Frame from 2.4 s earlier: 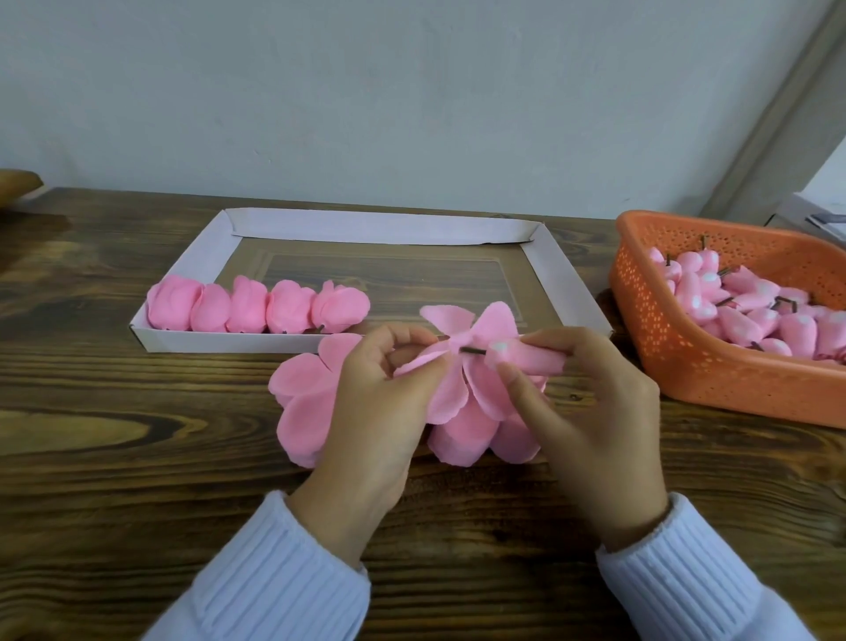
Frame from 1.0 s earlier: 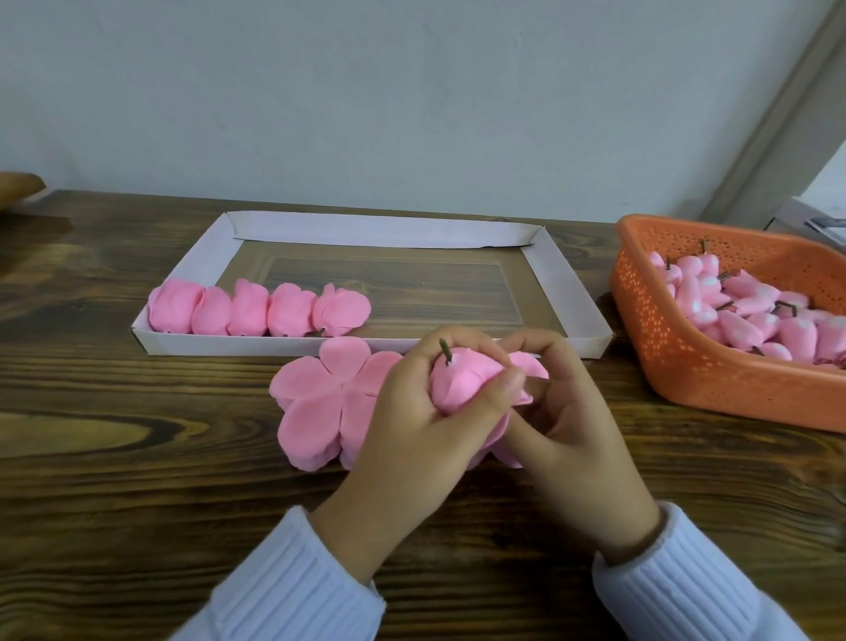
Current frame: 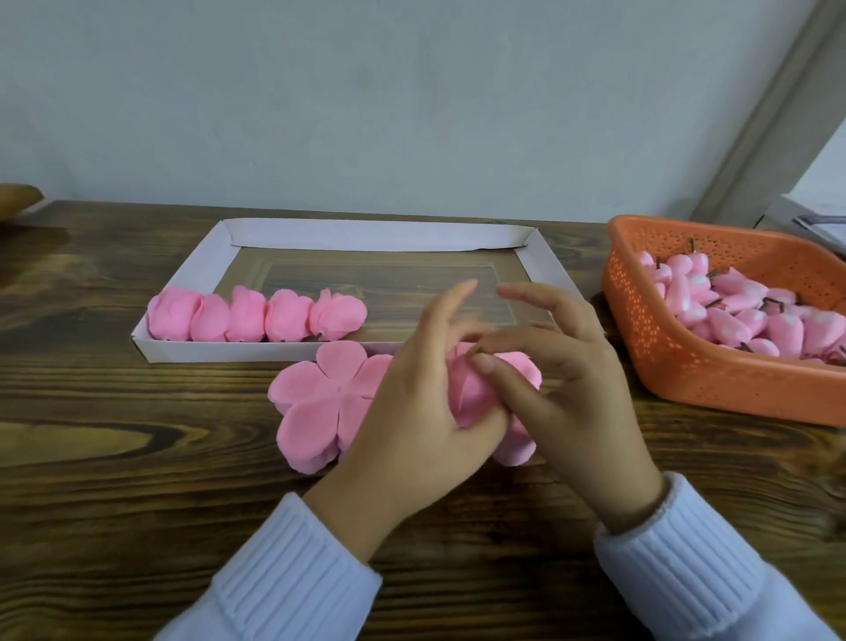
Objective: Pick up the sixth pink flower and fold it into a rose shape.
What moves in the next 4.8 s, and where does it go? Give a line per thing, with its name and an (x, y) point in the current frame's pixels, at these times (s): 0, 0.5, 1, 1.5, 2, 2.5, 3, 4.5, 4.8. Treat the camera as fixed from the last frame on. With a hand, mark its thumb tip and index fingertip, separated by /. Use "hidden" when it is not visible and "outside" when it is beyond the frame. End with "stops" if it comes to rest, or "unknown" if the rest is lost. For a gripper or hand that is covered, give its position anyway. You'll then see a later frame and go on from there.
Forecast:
pink foam rose with wire stem: (471, 386) (440, 368) (398, 353) (432, 360) (453, 374) (454, 376) (455, 376) (355, 334) (290, 318)
left hand: (510, 391)/(482, 274) (491, 359)/(464, 291) (447, 322)/(401, 274) (479, 352)/(447, 295) (497, 371)/(475, 323) (496, 372)/(483, 326) (492, 378)/(480, 324) (423, 312)/(427, 325) (303, 306)/(295, 341)
right hand: (472, 358)/(467, 348) (474, 326)/(474, 323) (464, 343)/(465, 370) (483, 331)/(477, 351) (506, 326)/(502, 329) (482, 334)/(475, 341) (462, 358)/(462, 368) (450, 381)/(412, 350) (451, 378)/(424, 356)

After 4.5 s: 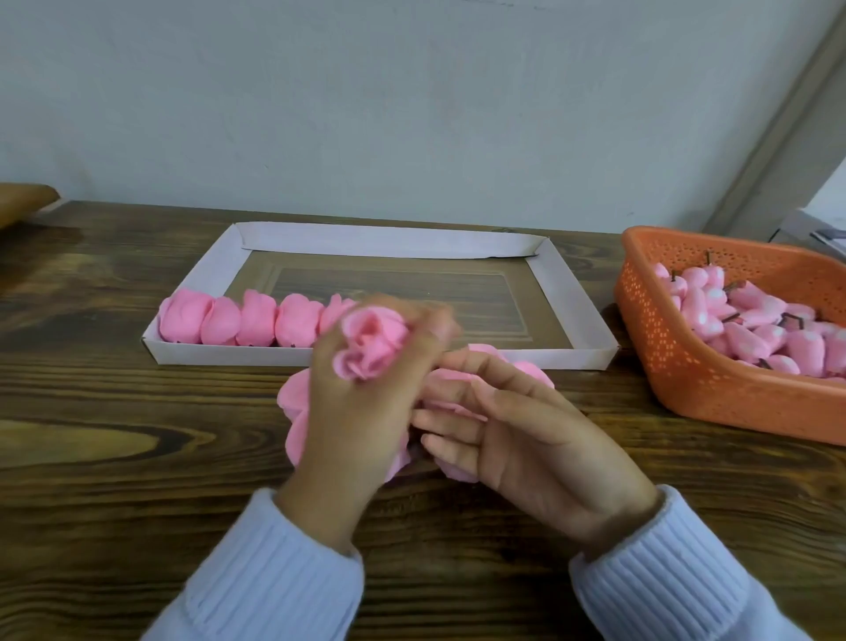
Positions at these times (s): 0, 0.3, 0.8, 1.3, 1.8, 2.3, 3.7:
pink foam rose with wire stem: (370, 342) (302, 323) (343, 355) (347, 358) (350, 358) (338, 330) (377, 357)
pink five-petal foam sheet: (299, 403) (299, 403) (299, 403) (299, 403) (370, 402) (369, 373) (484, 386)
left hand: (441, 321)/(444, 334) (315, 311)/(307, 346) (338, 351)/(344, 374) (338, 352)/(341, 381) (337, 354)/(349, 356) (355, 324)/(367, 286) (357, 289)/(416, 328)
right hand: (465, 392)/(426, 359) (466, 389)/(438, 366) (461, 391)/(437, 372) (463, 391)/(440, 374) (462, 391)/(441, 373) (496, 361)/(488, 335) (488, 374)/(500, 379)

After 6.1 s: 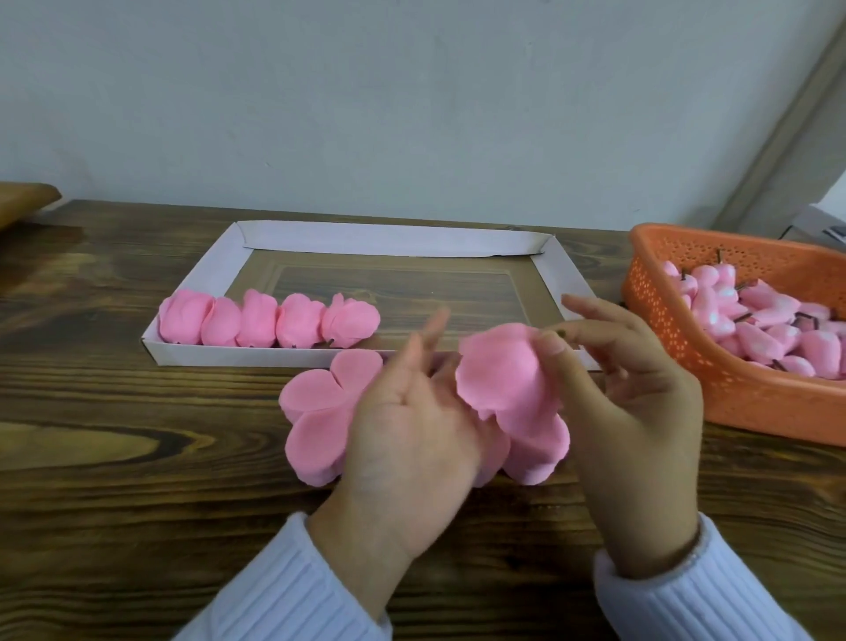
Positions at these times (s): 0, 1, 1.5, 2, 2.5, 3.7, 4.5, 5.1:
pink foam rose with wire stem: (505, 374) (480, 401) (483, 401) (484, 403) (486, 372) (460, 391) (440, 374) (477, 397)
left hand: (469, 383)/(467, 340) (500, 426)/(525, 336) (521, 410)/(503, 314) (514, 415)/(499, 304) (503, 407)/(444, 262) (546, 405)/(542, 353) (524, 381)/(498, 358) (544, 456)/(531, 412)
right hand: (536, 344)/(537, 338) (516, 366)/(506, 364) (510, 357)/(506, 351) (506, 364)/(499, 373) (499, 380)/(483, 351) (483, 368)/(414, 370) (527, 356)/(508, 346) (512, 388)/(504, 384)

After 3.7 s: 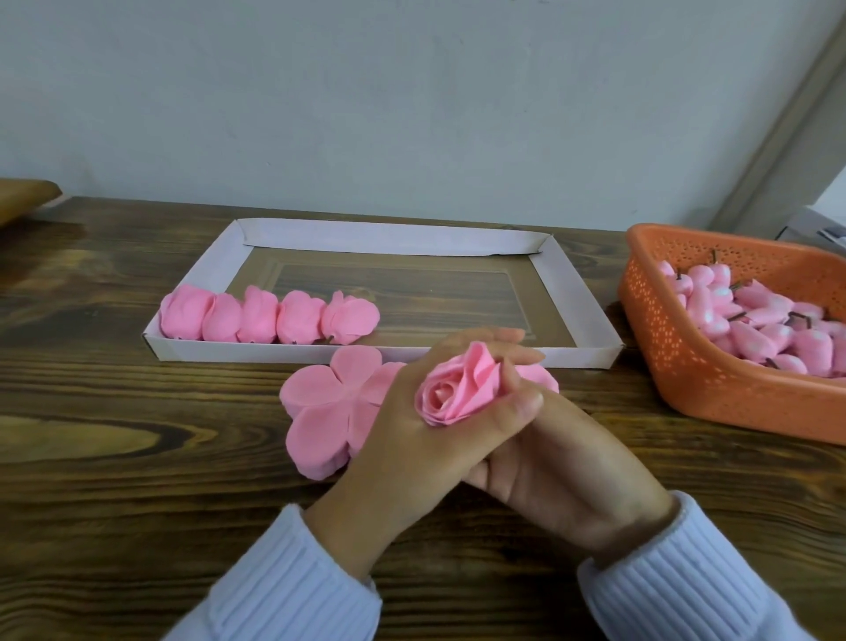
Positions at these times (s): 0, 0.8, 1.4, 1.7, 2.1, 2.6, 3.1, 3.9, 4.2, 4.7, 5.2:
pink foam rose with wire stem: (459, 386) (439, 369) (475, 391) (471, 386) (472, 395) (472, 395) (471, 396) (459, 381) (469, 388) (448, 389) (457, 392)
left hand: (542, 399)/(539, 348) (521, 375)/(495, 353) (540, 450)/(528, 405) (532, 439)/(526, 390) (536, 448)/(521, 397) (526, 443)/(522, 390) (521, 445)/(515, 397) (525, 414)/(528, 382) (529, 426)/(514, 378) (514, 398)/(516, 368) (543, 401)/(531, 365)
right hand: (481, 363)/(414, 366) (524, 352)/(506, 342) (509, 382)/(501, 378) (503, 374)/(503, 366) (498, 378)/(484, 372) (497, 382)/(491, 370) (490, 385)/(485, 384) (510, 364)/(505, 358) (500, 365)/(492, 346) (475, 373)/(435, 420) (474, 387)/(428, 386)

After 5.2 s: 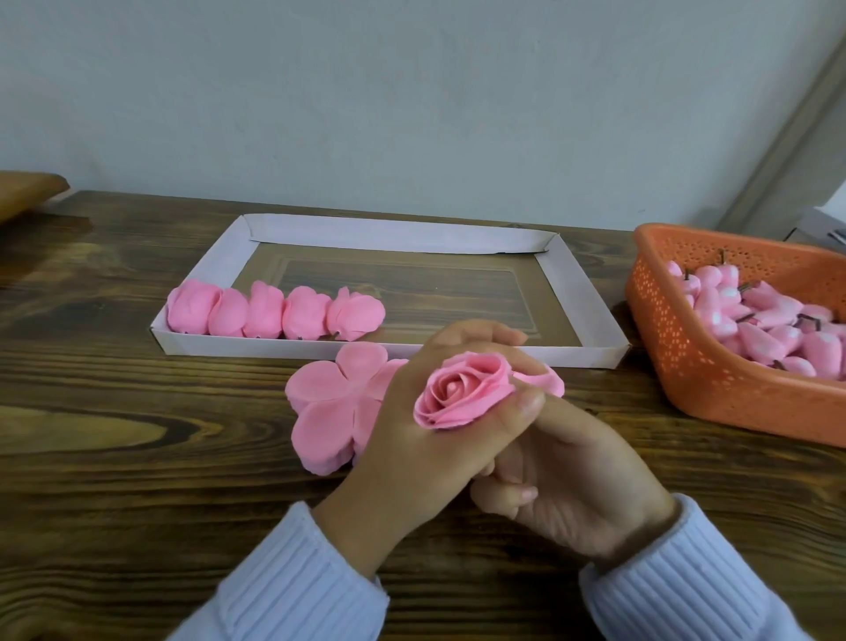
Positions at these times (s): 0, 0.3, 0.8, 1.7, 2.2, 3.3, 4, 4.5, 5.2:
pink foam rose with wire stem: (464, 390) (471, 399) (450, 380) (458, 386) (466, 385) (465, 389) (458, 392) stops
left hand: (551, 400)/(539, 364) (544, 412)/(539, 363) (523, 383)/(485, 370) (518, 432)/(499, 371) (495, 433)/(479, 364) (539, 414)/(537, 389) (540, 402)/(514, 315) (540, 390)/(501, 384) (535, 393)/(523, 393)
right hand: (482, 385)/(435, 384) (477, 406)/(422, 374) (527, 375)/(525, 365) (484, 392)/(462, 361) (480, 406)/(500, 368) (505, 383)/(507, 379) (465, 395)/(426, 426) (478, 379)/(415, 374) (477, 400)/(416, 374)

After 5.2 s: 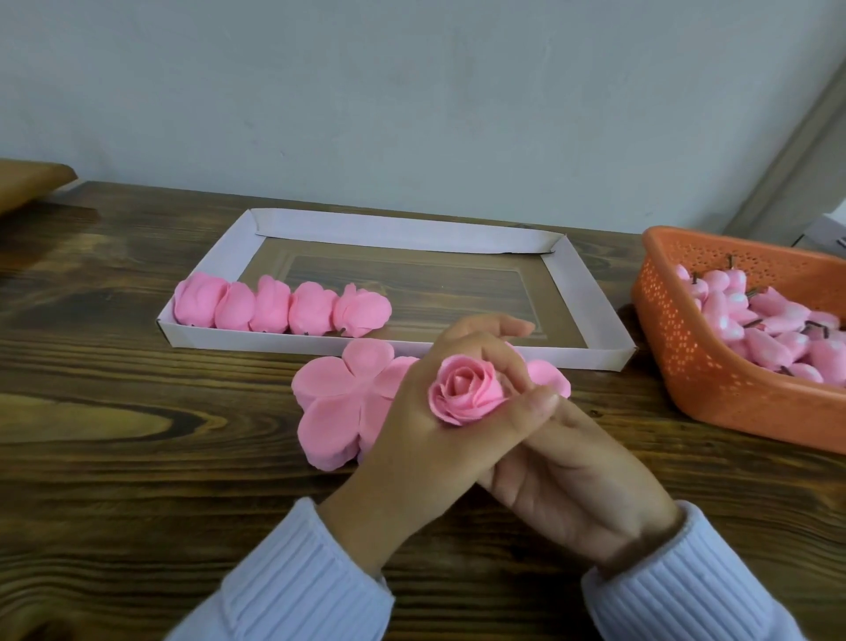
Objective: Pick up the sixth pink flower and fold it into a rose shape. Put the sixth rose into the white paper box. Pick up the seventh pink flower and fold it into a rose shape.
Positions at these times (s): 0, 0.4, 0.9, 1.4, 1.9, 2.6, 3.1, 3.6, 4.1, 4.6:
pink foam rose with wire stem: (465, 390) (466, 395) (485, 372) (454, 246) (406, 314) (398, 318) stops
left hand: (546, 392)/(533, 393) (553, 397)/(563, 381) (542, 374)/(535, 345) (459, 223)/(440, 172) (414, 305)/(407, 311) (407, 307)/(390, 310) (373, 136)/(385, 161) (474, 389)/(488, 375) (471, 395)/(478, 383) (456, 381)/(464, 359)
right hand: (488, 398)/(425, 371) (476, 404)/(422, 380) (490, 377)/(448, 352) (543, 355)/(521, 329) (534, 365)/(522, 342) (529, 359)/(523, 342) (537, 362)/(524, 342) (586, 328)/(592, 311) (701, 299)/(716, 329) (756, 213)/(758, 228)

